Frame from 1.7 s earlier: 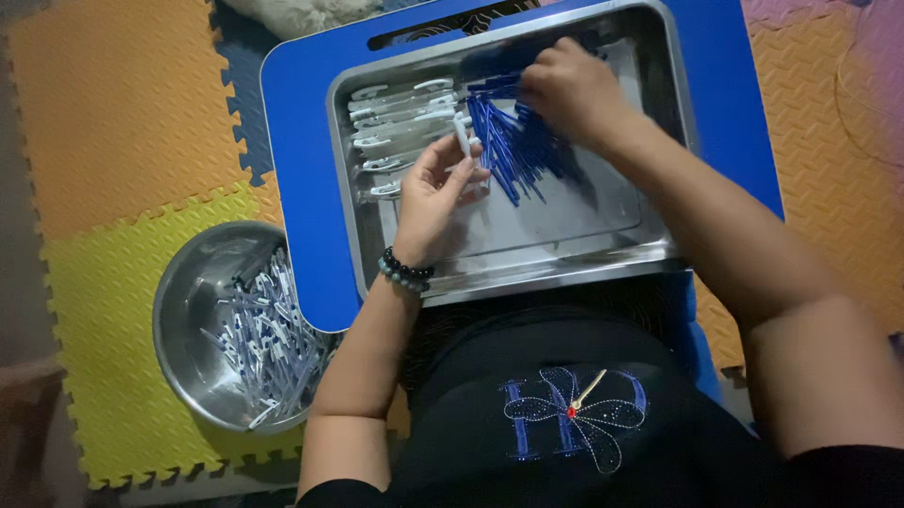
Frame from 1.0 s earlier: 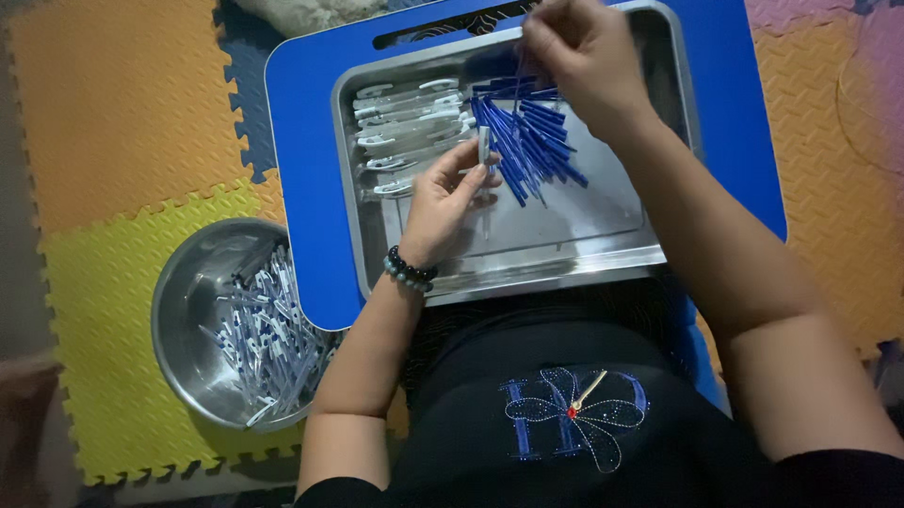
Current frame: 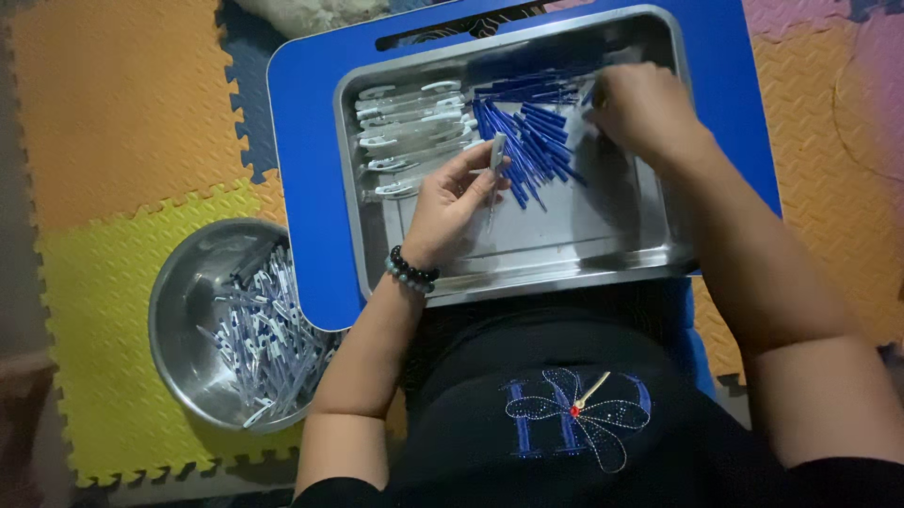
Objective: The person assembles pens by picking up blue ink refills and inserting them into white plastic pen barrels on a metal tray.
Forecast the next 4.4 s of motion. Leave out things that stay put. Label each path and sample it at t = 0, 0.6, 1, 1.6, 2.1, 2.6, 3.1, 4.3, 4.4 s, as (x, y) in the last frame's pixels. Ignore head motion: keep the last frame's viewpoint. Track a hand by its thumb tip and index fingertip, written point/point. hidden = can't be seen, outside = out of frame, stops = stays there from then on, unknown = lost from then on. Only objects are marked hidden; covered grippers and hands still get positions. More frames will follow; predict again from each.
clear pen barrel with white clip: (494, 172) (500, 171) (502, 172) (506, 173) (510, 153) (510, 155) (512, 158) (240, 308) hidden
blue pen insert tube: (589, 99) (537, 71) (519, 108) (522, 127) hidden hidden hidden hidden hidden
left hand: (494, 178)/(499, 144) (498, 179)/(505, 146) (499, 182)/(506, 150) (504, 187)/(513, 159) (496, 185)/(511, 159) (497, 181)/(509, 161) (498, 185)/(512, 166) (255, 309)/(250, 302) (246, 277)/(232, 261)
right hand: (591, 115)/(596, 106) (539, 83)/(543, 53) (524, 100)/(524, 73) (527, 108)/(526, 98) (534, 93)/(534, 91) (529, 104)/(530, 106) (535, 107)/(532, 110) (574, 107)/(573, 98) (576, 109)/(576, 101)

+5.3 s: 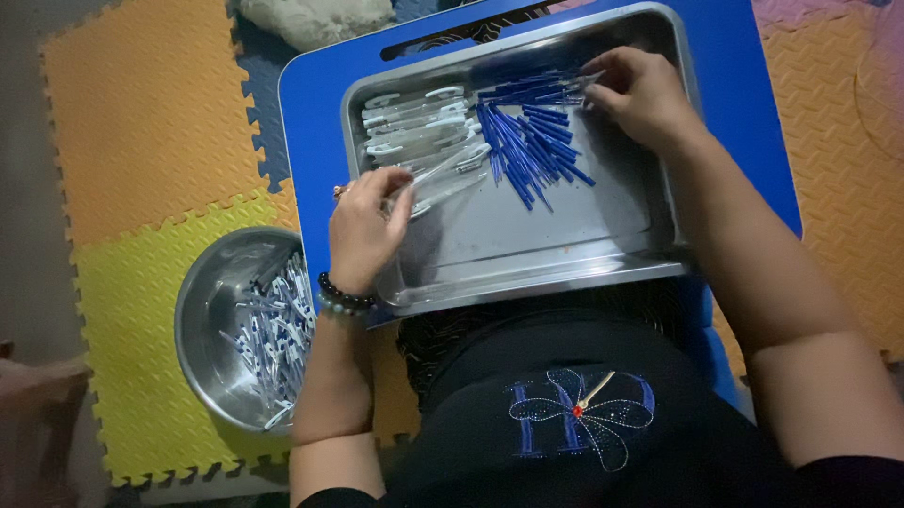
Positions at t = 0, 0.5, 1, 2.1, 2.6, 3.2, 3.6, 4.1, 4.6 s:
clear pen barrel with white clip: (438, 171) (499, 174) (504, 178) (499, 181) (510, 197) (508, 192) stops
left hand: (412, 193)/(411, 180) (512, 183)/(514, 147) (515, 184)/(517, 154) (504, 191)/(500, 147) (508, 199)/(514, 162) (506, 196)/(507, 153) (503, 191)/(505, 152) stops
right hand: (590, 92)/(587, 67) (536, 123)/(532, 104) (505, 164)/(508, 148) (536, 171)/(543, 164) (521, 124)/(520, 113) (524, 136)/(525, 127) (546, 160)/(556, 150) (555, 152)/(557, 147) (530, 144)/(524, 123)

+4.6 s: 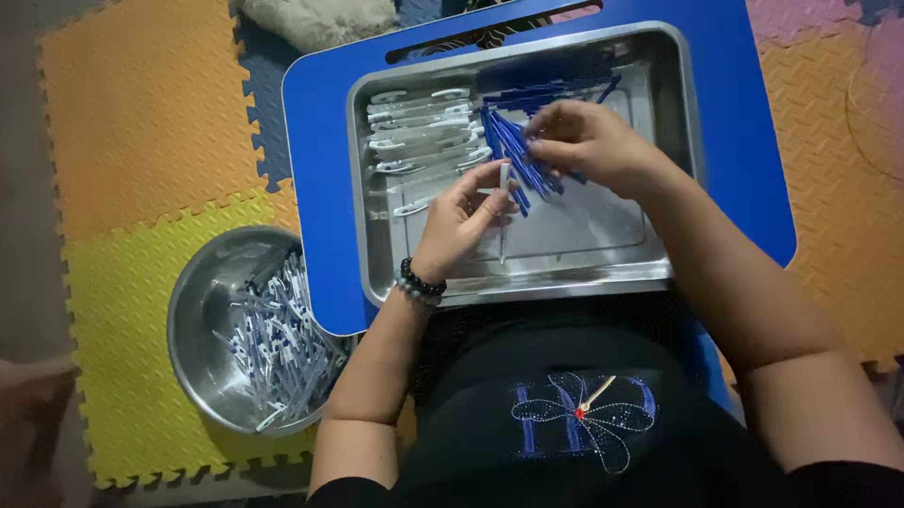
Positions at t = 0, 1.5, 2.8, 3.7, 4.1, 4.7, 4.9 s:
clear pen barrel with white clip: (504, 199) (506, 195) (504, 193) (276, 248) hidden hidden hidden
left hand: (504, 194)/(507, 162) (507, 206)/(517, 181) (505, 198)/(507, 178) (277, 264)/(274, 239) (289, 242)/(280, 228) (416, 213)/(419, 205) (445, 211)/(443, 190)
right hand: (533, 150)/(527, 129) (530, 136)/(523, 119) (528, 150)/(531, 152) (526, 157)/(528, 148) (530, 137)/(537, 137) (544, 125)/(540, 114) (542, 129)/(539, 117)

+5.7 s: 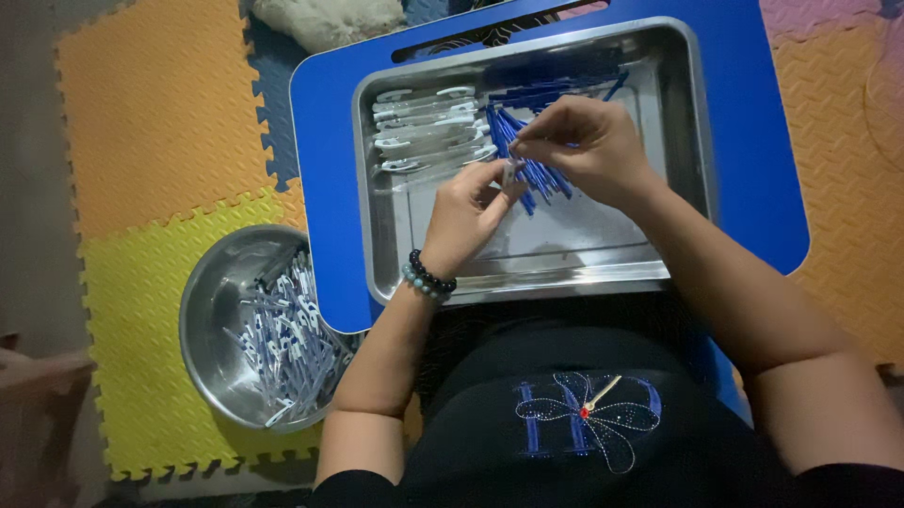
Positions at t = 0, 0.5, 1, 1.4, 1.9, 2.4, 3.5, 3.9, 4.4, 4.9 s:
left hand: (522, 189)/(523, 169) (515, 185)/(512, 163) (508, 193)/(504, 148) (510, 197)/(506, 148) (519, 204)/(518, 156) (504, 188)/(496, 141) (514, 194)/(516, 160) (513, 195)/(516, 161) (511, 189)/(512, 154) (504, 186)/(512, 173)
right hand: (522, 149)/(523, 139) (518, 142)/(519, 136) (535, 153)/(544, 149) (535, 117)/(537, 94) (526, 125)/(549, 31) (522, 145)/(521, 144) (535, 114)/(537, 89) (528, 127)/(527, 107) (527, 134)/(534, 121) (542, 111)/(535, 112)

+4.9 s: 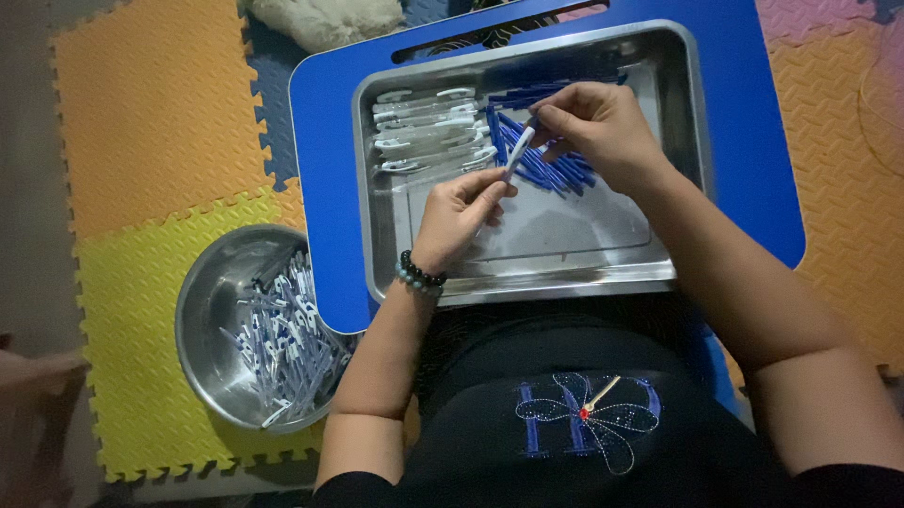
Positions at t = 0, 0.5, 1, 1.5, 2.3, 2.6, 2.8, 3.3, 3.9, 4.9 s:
clear pen barrel with white clip: (508, 168) (509, 170) (509, 171) (290, 209) hidden hidden hidden hidden hidden hidden
clear pen barrel with white clip: hidden hidden hidden hidden (451, 178) (451, 178) (456, 176) (462, 174) (503, 153) (517, 167)
left hand: (503, 188)/(511, 175) (502, 189)/(513, 175) (503, 191)/(512, 177) (298, 233)/(299, 216) (392, 198)/(396, 180) (413, 193)/(434, 170) (426, 203)/(429, 186) (434, 194)/(438, 192) (505, 176)/(509, 155) (513, 187)/(525, 165)
right hand: (541, 114)/(534, 114) (536, 125)/(533, 127) (536, 126)/(530, 128) (538, 142)/(537, 135) (609, 84)/(605, 87) (572, 103)/(577, 97) (572, 102)/(583, 98) (570, 102)/(560, 81) (559, 119)/(546, 100) (541, 134)/(532, 128)

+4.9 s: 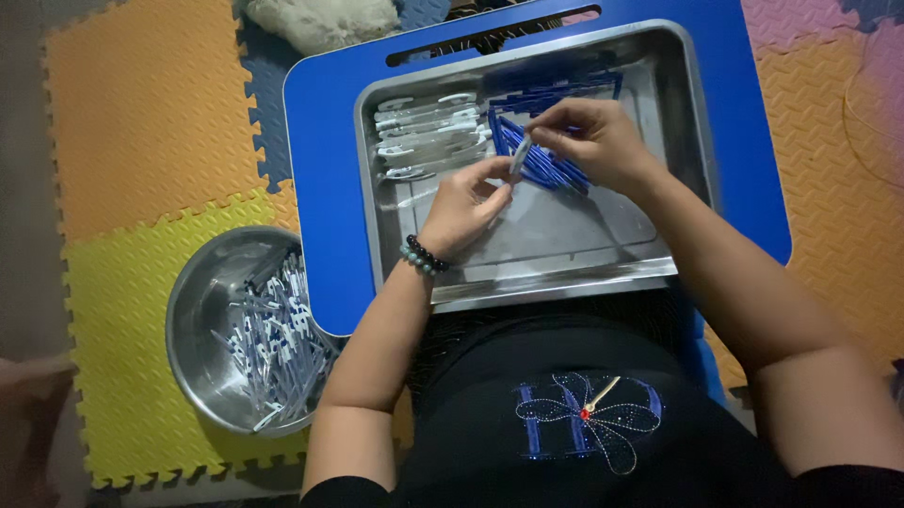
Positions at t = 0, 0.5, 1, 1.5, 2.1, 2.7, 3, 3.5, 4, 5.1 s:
clear pen barrel with white clip: (514, 169) (502, 155) (504, 157) (505, 157) (516, 171) (502, 160) (499, 148) (503, 155) (514, 168) (515, 169)
left hand: (510, 189)/(522, 166) (499, 174)/(502, 145) (501, 175)/(505, 148) (502, 178)/(506, 152) (514, 191)/(523, 169) (501, 175)/(505, 145) (500, 170)/(499, 141) (504, 179)/(508, 153) (512, 190)/(522, 171) (509, 189)/(520, 162)
right hand: (537, 137)/(529, 130) (541, 154)/(548, 147) (546, 162)/(551, 152) (543, 152)/(552, 151) (579, 84)/(574, 78) (538, 139)/(536, 131) (530, 165)/(534, 160) (545, 139)/(542, 117) (551, 113)/(557, 77) (551, 116)/(547, 114)

